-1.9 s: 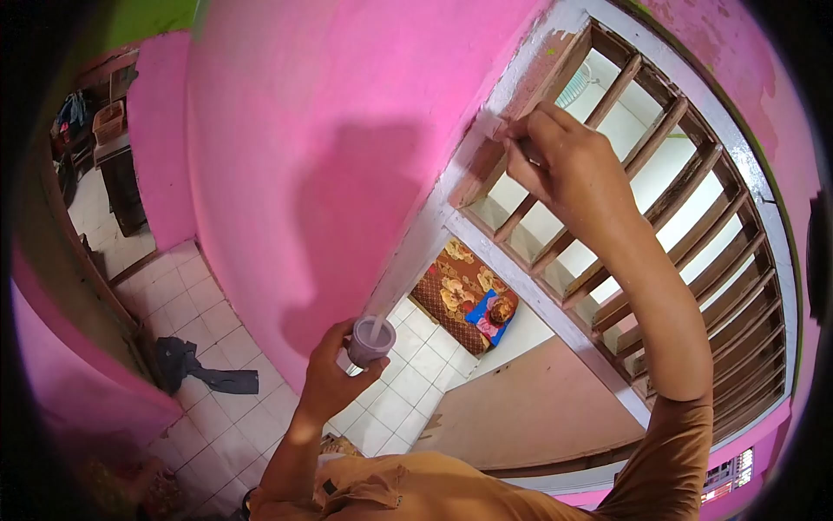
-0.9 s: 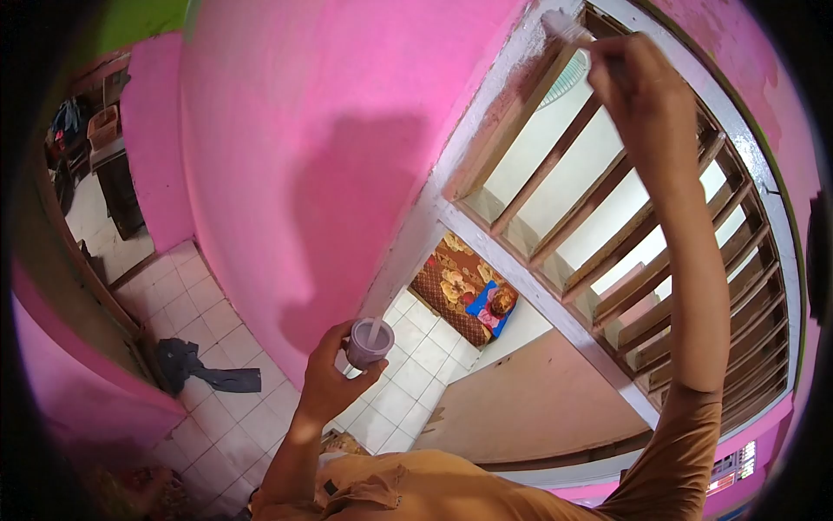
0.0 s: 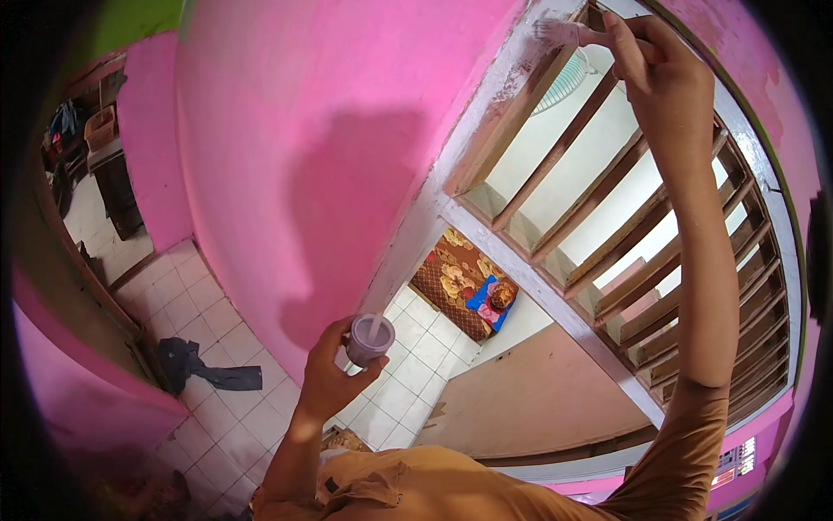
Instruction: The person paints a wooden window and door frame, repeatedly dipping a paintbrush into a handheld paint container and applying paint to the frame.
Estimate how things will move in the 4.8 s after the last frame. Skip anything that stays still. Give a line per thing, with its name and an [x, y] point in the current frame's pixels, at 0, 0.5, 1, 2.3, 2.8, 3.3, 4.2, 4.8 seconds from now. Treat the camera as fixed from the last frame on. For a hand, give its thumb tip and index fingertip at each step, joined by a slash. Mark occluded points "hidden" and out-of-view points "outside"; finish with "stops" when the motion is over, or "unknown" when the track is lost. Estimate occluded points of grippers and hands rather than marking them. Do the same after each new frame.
paintbrush with wooden handle: [592, 36] [617, 15] [503, 178] [471, 275] [484, 256] [516, 187] [528, 137] [545, 121]
small paint can with stir stick: [370, 339] [374, 337] [379, 332] [403, 309] [413, 282] [435, 215] [419, 240] [389, 285]
left hand: [384, 361]/[364, 321] [387, 360]/[368, 320] [392, 355]/[374, 312] [412, 337]/[400, 284] [423, 311]/[409, 257] [455, 240]/[432, 191] [437, 263]/[411, 215] [405, 309]/[380, 262]
right hand: [603, 22]/[618, 34] [634, 34]/[635, 39] [521, 201]/[521, 178] [493, 268]/[487, 268] [513, 224]/[509, 254] [567, 166]/[552, 194] [548, 162]/[549, 144] [561, 149]/[565, 135]

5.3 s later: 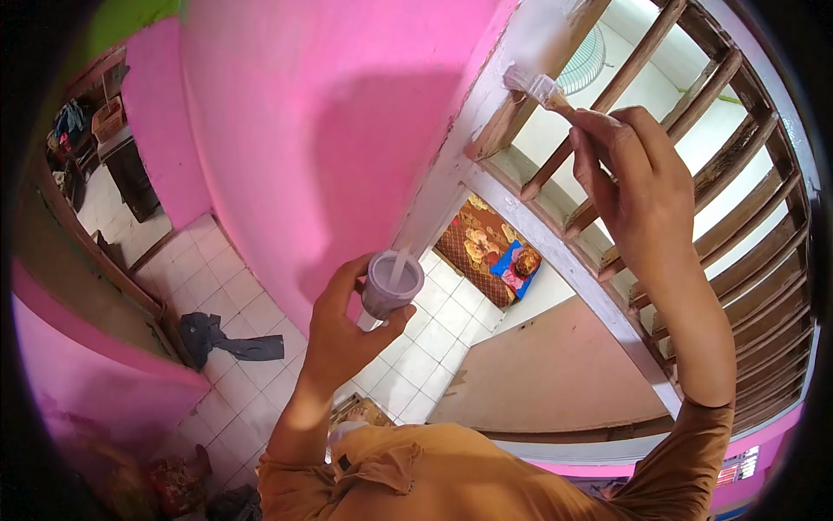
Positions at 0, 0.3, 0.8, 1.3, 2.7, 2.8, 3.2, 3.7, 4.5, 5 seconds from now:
paintbrush with wooden handle: [560, 102] [506, 174] [532, 140] [556, 113] outside [631, 6] outside outside outside [542, 127]
small paint can with stir stick: [391, 285] [396, 291] [392, 292] [397, 295] [400, 300] [400, 300] [402, 301] [399, 300] [398, 303] [395, 311]
left hand: [406, 311]/[381, 259] [408, 317]/[386, 263] [404, 318]/[383, 264] [412, 321]/[391, 268] [416, 327]/[392, 277] [416, 327]/[391, 275] [417, 327]/[394, 276] [415, 328]/[391, 278] [413, 331]/[390, 283] [408, 337]/[384, 289]
right hand: [580, 141]/[592, 127] [532, 200]/[531, 182] [554, 171]/[557, 154] [586, 146]/[588, 123] [663, 19]/outside [655, 28]/[656, 6] outside outside [665, 7]/outside [561, 153]/[576, 145]

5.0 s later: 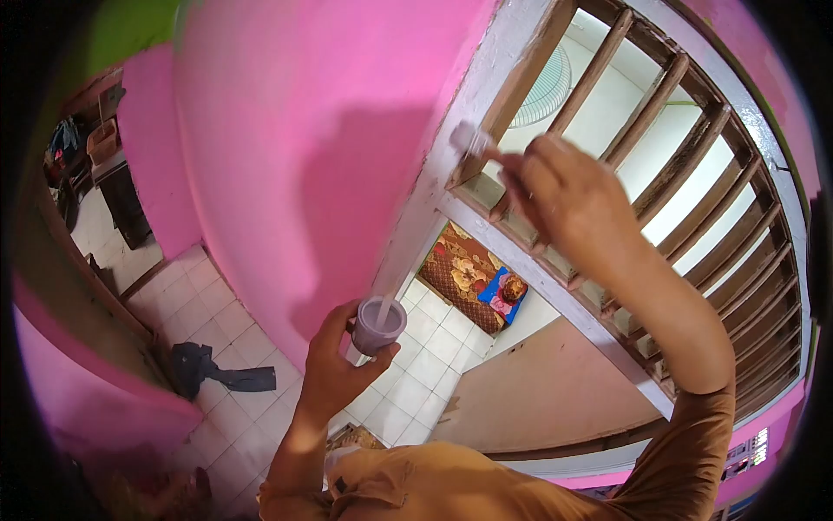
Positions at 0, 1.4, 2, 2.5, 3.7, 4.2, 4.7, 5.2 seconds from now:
paintbrush with wooden handle: [495, 154] [572, 82] [538, 128] [563, 97] [627, 28] [631, 5] [616, 19] [610, 43]
small paint can with stir stick: [379, 326] [382, 327] [389, 327] [393, 327] [399, 332] stops
left hand: [392, 349]/[369, 306] [395, 350]/[374, 307] [403, 350]/[385, 308] [411, 349]/[389, 307] [415, 355]/[396, 315] [414, 356]/[395, 311] [417, 359]/[396, 317] [415, 359]/[395, 321]
right hand: [514, 174]/[524, 166] [599, 112]/[607, 100] [558, 146]/[567, 139] [579, 133]/[583, 115] [634, 54]/[644, 40] [644, 29]/[655, 25] [620, 39]/[638, 43] [613, 67]/[629, 66]

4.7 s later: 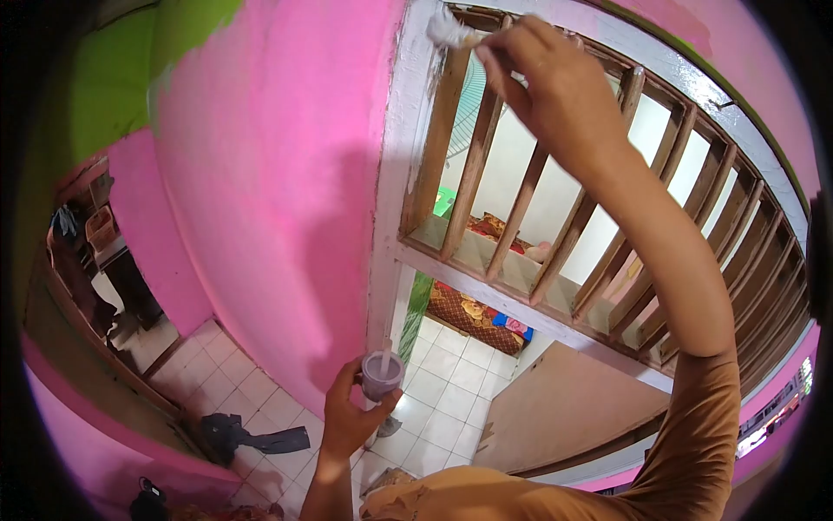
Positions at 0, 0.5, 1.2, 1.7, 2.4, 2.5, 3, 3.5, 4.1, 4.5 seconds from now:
paintbrush with wooden handle: [474, 40] [475, 68] [436, 191] [423, 239] [430, 202] [436, 177] [442, 180] [437, 184] [480, 36] [479, 57]
right hand: [483, 59]/[506, 53] [484, 90]/[502, 81] [453, 217]/[453, 201] [444, 248]/[452, 239] [445, 213]/[446, 200] [453, 196]/[455, 183] [463, 194]/[464, 182] [449, 194]/[464, 183] [505, 43]/[521, 48] [507, 63]/[516, 58]

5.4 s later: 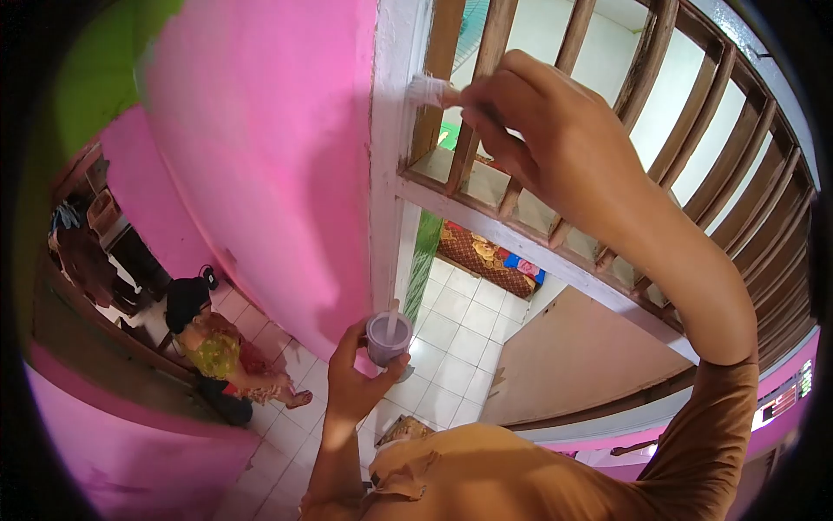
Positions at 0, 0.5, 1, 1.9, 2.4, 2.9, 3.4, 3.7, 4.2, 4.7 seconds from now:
paintbrush with wooden handle: [452, 96] [559, 319] [580, 361] [639, 408] [656, 422] [650, 411] [647, 411] [648, 414] [654, 422] [658, 422]
small paint can with stir stick: [388, 337] [424, 337] [498, 358] [585, 380] [612, 404] [611, 400] [611, 406] [612, 408] [620, 407] [625, 407]
left hand: [405, 358]/[381, 319] [435, 362]/[417, 319] [504, 379]/[498, 339] [580, 398]/[592, 370] [602, 414]/[621, 390] [600, 412]/[621, 393] [600, 418]/[621, 398] [601, 421]/[622, 400] [610, 421]/[629, 398] [616, 420]/[633, 397]
right hand: [486, 111]/[478, 92] [595, 346]/[598, 320] [595, 379]/[589, 366] [646, 424]/[646, 417] [667, 437]/[668, 434] [659, 422]/[662, 416] [648, 418]/[653, 411] [650, 420]/[653, 414] [670, 429]/[665, 429] [671, 433]/[669, 431]

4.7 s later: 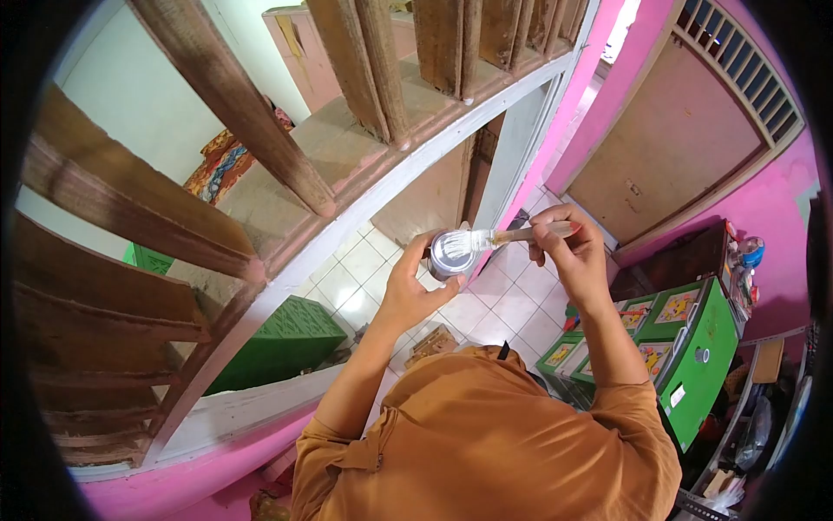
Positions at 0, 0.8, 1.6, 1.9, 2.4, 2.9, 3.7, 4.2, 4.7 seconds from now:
paintbrush with wooden handle: [504, 237] [496, 249] [540, 205] [582, 174] [653, 69] [654, 31] outside hidden hidden
small paint can with stir stick: [452, 255] [455, 260] [480, 227] [478, 226] [459, 256] [445, 278] [431, 296] [428, 304] [430, 303]
left hand: [459, 280]/[445, 234] [463, 285]/[452, 238] [491, 255]/[474, 201] [491, 255]/[477, 206] [473, 281]/[457, 236] [459, 302]/[445, 260] [447, 317]/[432, 276] [443, 323]/[427, 283] [445, 324]/[429, 284]
right hand: [539, 227]/[534, 224] [522, 252]/[514, 239] [581, 195]/[573, 207] [629, 168]/[618, 183] [689, 74]/[670, 78] [681, 22]/[668, 33] outside unknown

